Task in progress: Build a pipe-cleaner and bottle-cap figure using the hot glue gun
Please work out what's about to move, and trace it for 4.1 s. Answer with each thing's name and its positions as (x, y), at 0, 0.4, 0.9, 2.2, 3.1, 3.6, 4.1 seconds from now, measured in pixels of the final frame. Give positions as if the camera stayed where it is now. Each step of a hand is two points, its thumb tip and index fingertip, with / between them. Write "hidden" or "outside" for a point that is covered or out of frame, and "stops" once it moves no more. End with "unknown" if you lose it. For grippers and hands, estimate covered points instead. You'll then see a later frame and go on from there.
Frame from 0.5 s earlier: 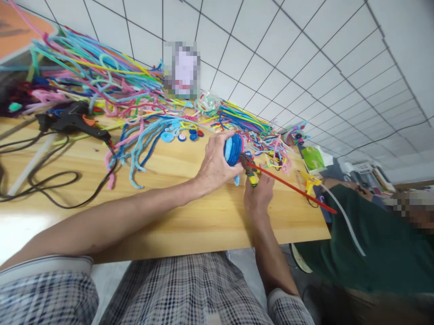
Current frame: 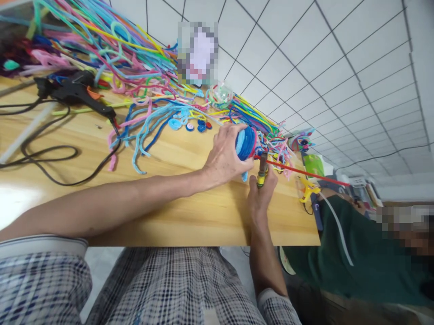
blue pipe-cleaner figure: (245, 144) (246, 144) (246, 147) (228, 144) (221, 146) stops
yellow and green pliers: (262, 172) (257, 172) (260, 174) (242, 164) (248, 165) (243, 160) (245, 162)
long red pipe cleaner: (302, 172) (290, 192) (296, 201) (276, 169) (268, 155) (266, 152) (270, 154)
left hand: (247, 156)/(247, 127) (249, 160)/(250, 128) (244, 164)/(250, 132) (234, 154)/(230, 132) (261, 178)/(254, 170) (257, 161)/(252, 161) (265, 168)/(255, 167)
right hand: (253, 176)/(265, 164) (254, 176)/(273, 162) (253, 178)/(278, 164) (240, 171)/(243, 163) (237, 168)/(238, 162) (239, 164)/(238, 154) (241, 167)/(243, 157)

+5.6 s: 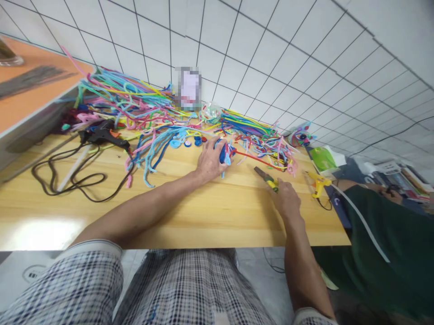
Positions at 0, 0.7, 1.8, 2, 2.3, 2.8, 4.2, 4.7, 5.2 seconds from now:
blue pipe-cleaner figure: (225, 154) (233, 167) (231, 165) (230, 165) (230, 166) (231, 167) (224, 157) stops
yellow and green pliers: (270, 181) (281, 186) stops
long red pipe cleaner: (259, 161) (277, 159) (283, 161) (283, 163) (281, 173) (261, 168) hidden (277, 164) (277, 164)
left hand: (230, 160)/(226, 141) (238, 177)/(240, 157) (238, 168)/(235, 156) (235, 170)/(236, 155) (234, 168)/(235, 156) (237, 170)/(237, 159) (227, 147)/(226, 147) (227, 145)/(227, 149) unknown
right hand: (270, 187)/(277, 180) (242, 159)/(240, 161) (243, 160)/(243, 162) (242, 162)/(242, 162) (242, 166)/(240, 165) (241, 165)/(240, 166) (250, 162)/(253, 155) (238, 158)/(240, 151) (235, 162)/(232, 161)

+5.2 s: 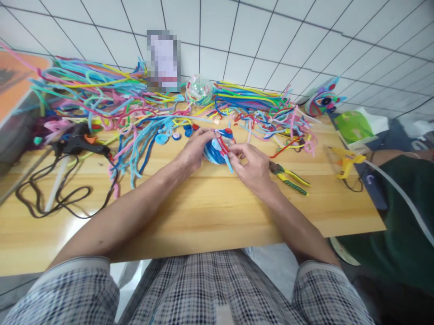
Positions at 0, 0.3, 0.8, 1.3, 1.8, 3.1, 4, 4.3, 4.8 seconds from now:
blue pipe-cleaner figure: (220, 149) (221, 151) (222, 152) (222, 152) (222, 150) (223, 151) (228, 147) stops
right hand: (232, 153)/(228, 152) (231, 153)/(227, 153) (234, 152)/(227, 152) (236, 156)/(228, 153) (235, 151)/(233, 151) (232, 156)/(227, 145) (238, 146)/(237, 136) (239, 143)/(241, 136) (235, 146)/(239, 138)

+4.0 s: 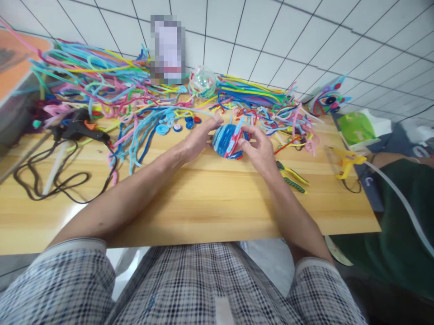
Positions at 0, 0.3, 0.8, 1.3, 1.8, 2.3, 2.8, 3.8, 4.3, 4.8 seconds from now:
blue pipe-cleaner figure: (229, 141) (231, 139) (230, 139) (223, 144) (222, 144) (221, 145) (220, 145) (224, 146) (222, 142) (223, 137)
yellow hot glue gun: (350, 162) (350, 162) (350, 162) (350, 162) (350, 162) (350, 162) (350, 162) (351, 162) (348, 149) (282, 134)
left hand: (220, 112)/(227, 123) (234, 144)/(233, 123) (233, 152)/(233, 123) (230, 141)/(226, 127) (227, 142)/(225, 130) (227, 143)/(224, 131) (227, 143)/(225, 130) (228, 146)/(228, 130) (227, 140)/(223, 124) (227, 140)/(221, 122)
right hand: (238, 140)/(238, 130) (240, 137)/(242, 130) (235, 140)/(240, 132) (224, 151)/(228, 135) (228, 150)/(229, 138) (234, 149)/(232, 139) (232, 148)/(229, 142) (340, 168)/(355, 167) (332, 148)/(330, 152) (261, 141)/(269, 145)

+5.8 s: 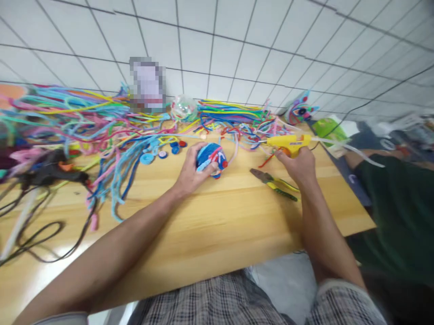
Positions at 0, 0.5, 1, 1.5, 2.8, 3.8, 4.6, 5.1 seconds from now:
yellow and green pliers: (275, 183) (275, 183) (275, 183) (275, 183) (275, 183) (274, 174) (238, 164) (237, 167)
yellow hot glue gun: (290, 144) (330, 159) (325, 162) (329, 164) stops
left hand: (217, 164)/(208, 146) (219, 166)/(207, 146) (220, 166)/(208, 146) (224, 170)/(213, 147) (226, 174)/(215, 147) (220, 167)/(207, 143) (220, 165)/(202, 140) (222, 169)/(205, 141)
right hand: (276, 152)/(282, 153) (321, 163)/(324, 162) (319, 171)/(330, 169) (231, 163)/(226, 162) (264, 168)/(264, 161) (260, 176)/(257, 173) (244, 171)/(243, 151) (243, 173)/(243, 152)

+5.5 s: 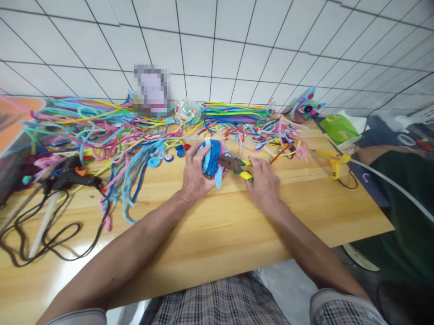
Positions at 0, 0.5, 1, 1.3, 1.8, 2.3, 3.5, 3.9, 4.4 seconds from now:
yellow and green pliers: (241, 169) (241, 169) (240, 172) (240, 173) (239, 171) (240, 171) (242, 175) (241, 172) (253, 165)
right hand: (247, 174)/(246, 157) (245, 173)/(246, 163) (240, 176)/(242, 166) (239, 176)/(240, 171) (239, 177)/(239, 163) (243, 179)/(243, 162) (241, 177)/(243, 173) (241, 175)/(241, 163) (253, 171)/(253, 153)

